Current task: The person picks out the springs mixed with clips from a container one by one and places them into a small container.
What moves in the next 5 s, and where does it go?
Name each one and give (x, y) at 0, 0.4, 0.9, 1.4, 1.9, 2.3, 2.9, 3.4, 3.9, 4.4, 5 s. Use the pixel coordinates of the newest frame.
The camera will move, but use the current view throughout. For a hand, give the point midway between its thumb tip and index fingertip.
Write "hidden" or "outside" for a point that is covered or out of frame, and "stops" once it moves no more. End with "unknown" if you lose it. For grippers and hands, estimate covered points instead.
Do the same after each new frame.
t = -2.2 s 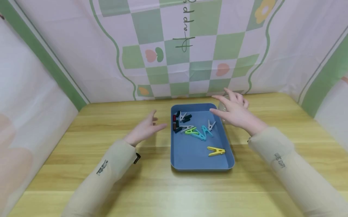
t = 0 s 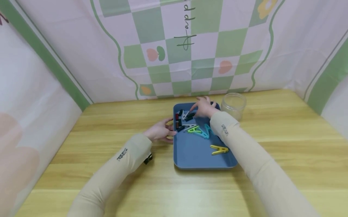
small black spring: (191, 115) (191, 115) (192, 116) (192, 116) (192, 116) (192, 115) (191, 114) (190, 112) (189, 109) (190, 106) (192, 101)
right hand: (200, 115) (200, 115) (201, 115) (201, 116) (202, 116) (201, 115) (201, 113) (200, 112) (199, 110) (200, 106) (202, 101)

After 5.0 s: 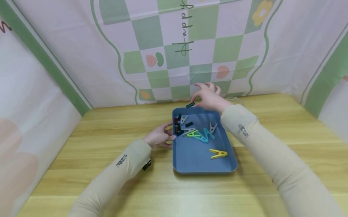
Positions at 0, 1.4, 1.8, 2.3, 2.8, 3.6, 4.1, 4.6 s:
small black spring: (190, 105) (227, 99) (232, 99) (232, 101) (231, 102) (232, 111) hidden hidden
right hand: (200, 105) (237, 99) (243, 99) (243, 100) (242, 102) (240, 103) (238, 101) (233, 99)

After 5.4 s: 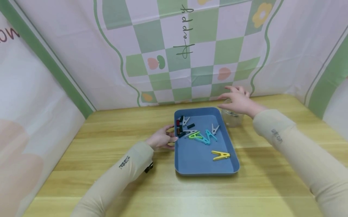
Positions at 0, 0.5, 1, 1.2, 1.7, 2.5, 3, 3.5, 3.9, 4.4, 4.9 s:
right hand: (225, 103) (214, 106) (205, 112) (201, 115) (201, 116) (195, 120) (199, 124) stops

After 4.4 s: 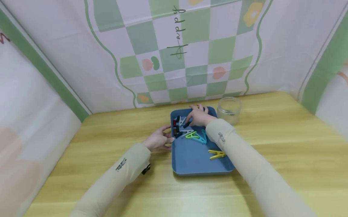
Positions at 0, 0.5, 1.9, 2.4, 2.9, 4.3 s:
small black spring: (186, 125) (186, 125) (186, 122) (185, 119) (184, 117) (187, 112)
right hand: (196, 125) (195, 125) (195, 122) (195, 119) (194, 117) (197, 113)

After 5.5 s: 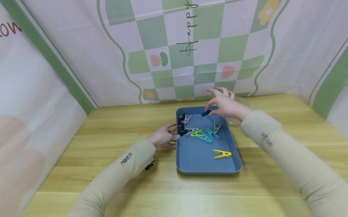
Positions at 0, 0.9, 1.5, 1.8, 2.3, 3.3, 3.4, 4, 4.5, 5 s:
small black spring: (206, 113) (224, 107) (235, 106) (236, 107) (235, 107) (241, 121) stops
right hand: (216, 114) (236, 107) (246, 107) (246, 107) (245, 107) (241, 104) (241, 104) (239, 102) (235, 103) (233, 100)

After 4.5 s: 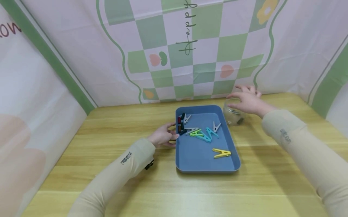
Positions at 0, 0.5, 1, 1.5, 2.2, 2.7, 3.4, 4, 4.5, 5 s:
right hand: (235, 102) (232, 100) (221, 106) (208, 112) (192, 121) (189, 125) (192, 130) (190, 131) stops

